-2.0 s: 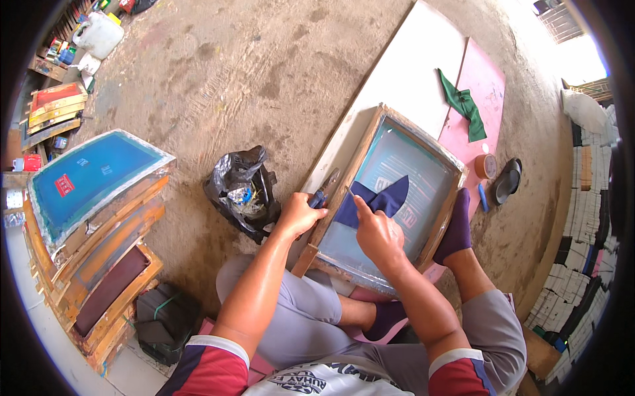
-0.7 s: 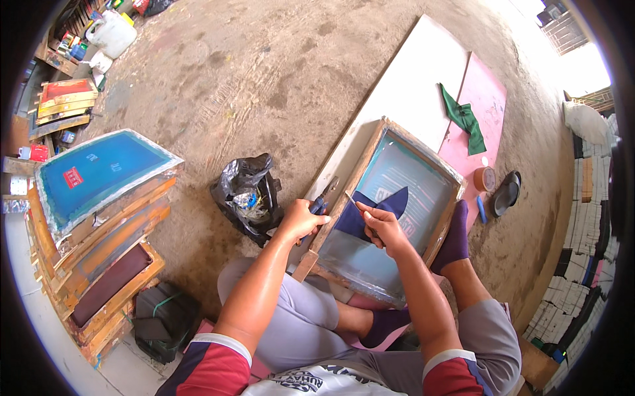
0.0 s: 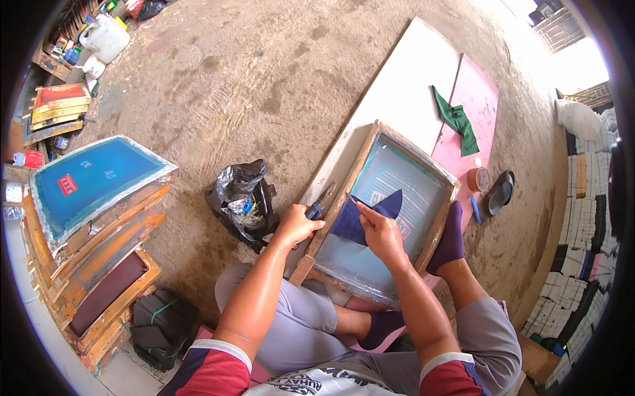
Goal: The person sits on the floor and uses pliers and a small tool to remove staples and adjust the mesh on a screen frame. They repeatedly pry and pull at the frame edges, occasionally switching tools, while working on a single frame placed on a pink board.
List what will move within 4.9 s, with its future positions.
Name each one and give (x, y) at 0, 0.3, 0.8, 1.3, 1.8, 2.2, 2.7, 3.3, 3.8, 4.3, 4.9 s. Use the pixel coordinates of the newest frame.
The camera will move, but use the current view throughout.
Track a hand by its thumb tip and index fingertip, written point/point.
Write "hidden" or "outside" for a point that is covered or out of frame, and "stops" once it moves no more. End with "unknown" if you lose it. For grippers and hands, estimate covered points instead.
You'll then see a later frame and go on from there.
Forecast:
small screwdriver: (359, 205) (360, 205) (357, 206) (358, 208) (361, 203) (363, 198) (362, 198) (356, 197) (362, 198) (363, 197) (365, 190)
right hand: (363, 217)/(361, 204) (360, 218)/(357, 205) (361, 215)/(357, 203) (363, 208)/(353, 203) (365, 213)/(362, 200) (368, 208)/(365, 196) (366, 209)/(362, 195) (362, 209)/(359, 195) (369, 208)/(364, 195) (368, 203)/(363, 196) (371, 202)/(367, 190)

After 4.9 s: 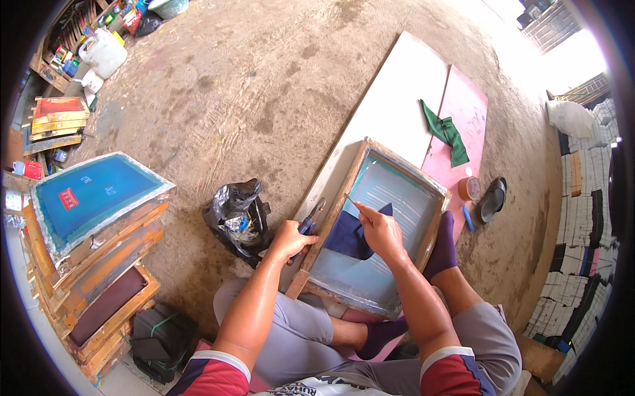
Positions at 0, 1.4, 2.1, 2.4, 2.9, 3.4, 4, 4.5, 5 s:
right hand: (363, 217)/(359, 205) (361, 211)/(358, 199) (368, 208)/(364, 200) (367, 207)/(364, 197) (363, 208)/(360, 196) (365, 201)/(359, 190) (368, 213)/(363, 202) (367, 210)/(362, 199) (363, 213)/(361, 199)

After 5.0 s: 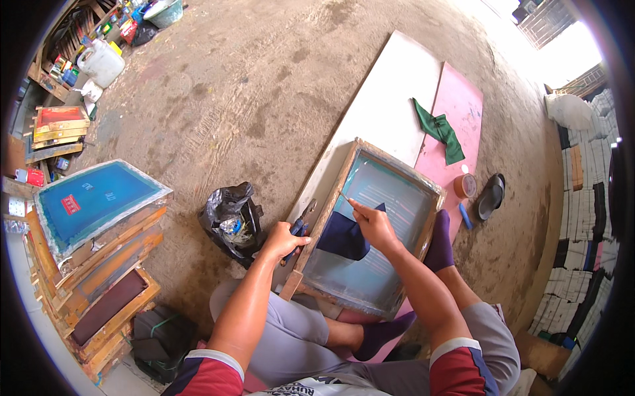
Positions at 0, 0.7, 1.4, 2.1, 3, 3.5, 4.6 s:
small screwdriver: (352, 204) (352, 202) (355, 196) (356, 191) (354, 188) (356, 191) (358, 185)
right hand: (356, 214)/(354, 200) (356, 208)/(350, 201) (360, 206)/(357, 196) (358, 200)/(355, 189) (359, 195)/(355, 186) (359, 193)/(351, 190) (361, 195)/(358, 186)

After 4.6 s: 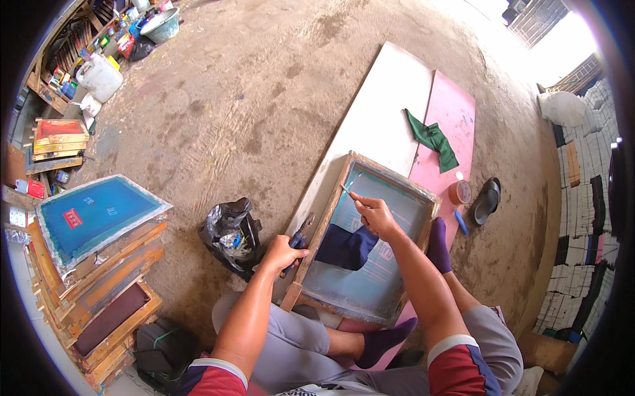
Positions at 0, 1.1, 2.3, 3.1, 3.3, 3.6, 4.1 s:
small screwdriver: (353, 197) (357, 191) (360, 189) (359, 183) stops
right hand: (356, 207)/(353, 198) (359, 198)/(357, 188) (361, 189)/(358, 176) (364, 190)/(359, 179) stops

